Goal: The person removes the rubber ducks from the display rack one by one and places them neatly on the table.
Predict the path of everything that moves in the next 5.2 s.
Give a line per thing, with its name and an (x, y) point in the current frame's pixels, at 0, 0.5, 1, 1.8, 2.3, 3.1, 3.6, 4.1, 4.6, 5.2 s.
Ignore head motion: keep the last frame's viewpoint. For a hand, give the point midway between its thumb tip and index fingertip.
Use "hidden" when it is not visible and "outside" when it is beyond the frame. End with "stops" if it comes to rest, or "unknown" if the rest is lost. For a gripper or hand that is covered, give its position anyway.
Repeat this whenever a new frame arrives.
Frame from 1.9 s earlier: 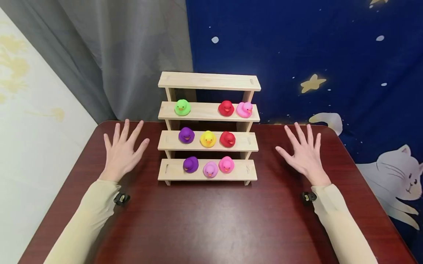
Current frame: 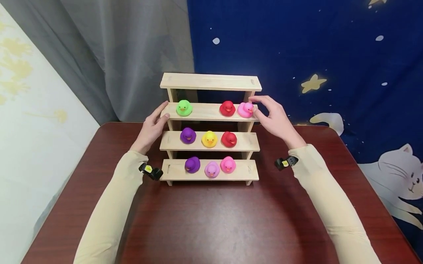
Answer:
pink rubber duck: (246, 110) (246, 110) (251, 111) (273, 116) (276, 126) (273, 141) (270, 146) stops
right hand: (247, 103) (245, 106) (251, 106) (275, 113) (278, 123) (273, 138) (270, 144) (271, 144) (272, 137) (266, 129)

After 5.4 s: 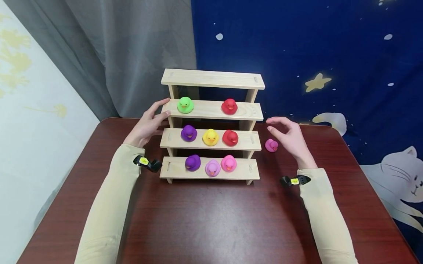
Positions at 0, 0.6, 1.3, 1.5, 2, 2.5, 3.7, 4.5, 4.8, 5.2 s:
red rubber duck: (229, 107) (229, 107) (229, 107) (229, 107) (229, 107) (229, 107) (238, 111) (251, 114) (258, 114) (270, 114)
right hand: (265, 124) (256, 114) (244, 106) (239, 105) (232, 98) (226, 102) (237, 105) (251, 109) (257, 109) (271, 108)

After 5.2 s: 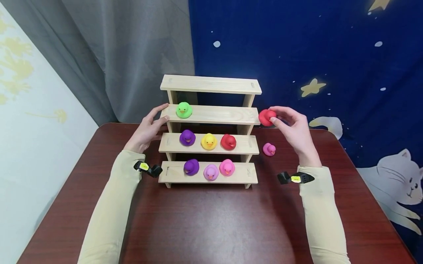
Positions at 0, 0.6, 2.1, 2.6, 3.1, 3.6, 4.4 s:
red rubber duck: (267, 118) (279, 121) (286, 138) (283, 145) (282, 150) stops
right hand: (267, 113) (279, 117) (286, 135) (282, 141) (282, 146) (283, 145) (278, 137)

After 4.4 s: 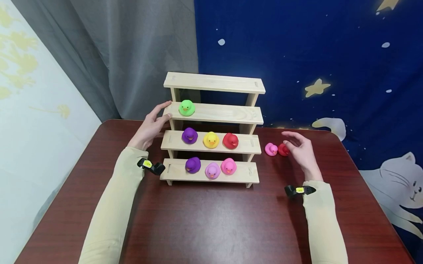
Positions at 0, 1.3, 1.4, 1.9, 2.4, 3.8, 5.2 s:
right hand: (280, 137) (258, 126) (255, 125) (235, 122) (217, 118) (183, 106) (189, 109)

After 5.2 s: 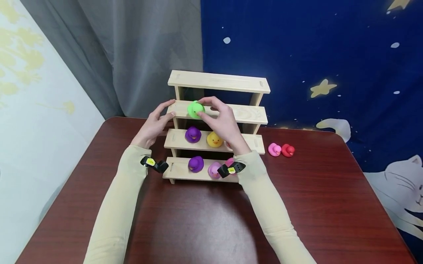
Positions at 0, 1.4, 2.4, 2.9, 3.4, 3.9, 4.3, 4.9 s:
green rubber duck: (196, 110) (236, 118) (273, 127) (287, 135) (297, 143) (301, 149) (305, 151) (302, 152)
left hand: (171, 107) (171, 106) (162, 116) (163, 127) (166, 133) stops
right hand: (194, 107) (235, 116) (275, 126) (289, 134) (298, 141) (303, 147) stops

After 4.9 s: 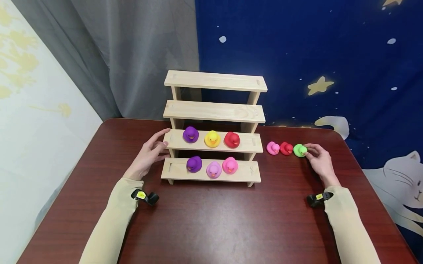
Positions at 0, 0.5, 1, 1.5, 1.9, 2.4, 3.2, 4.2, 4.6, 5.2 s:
red rubber duck: (232, 140) (232, 140) (232, 140) (232, 140) (232, 140) (232, 140) (232, 140) (233, 140) (238, 140) (252, 138)
right hand: (302, 148) (300, 147) (301, 141) (291, 138) (283, 137) (269, 134) (245, 136) (231, 139) (236, 139) (250, 137)

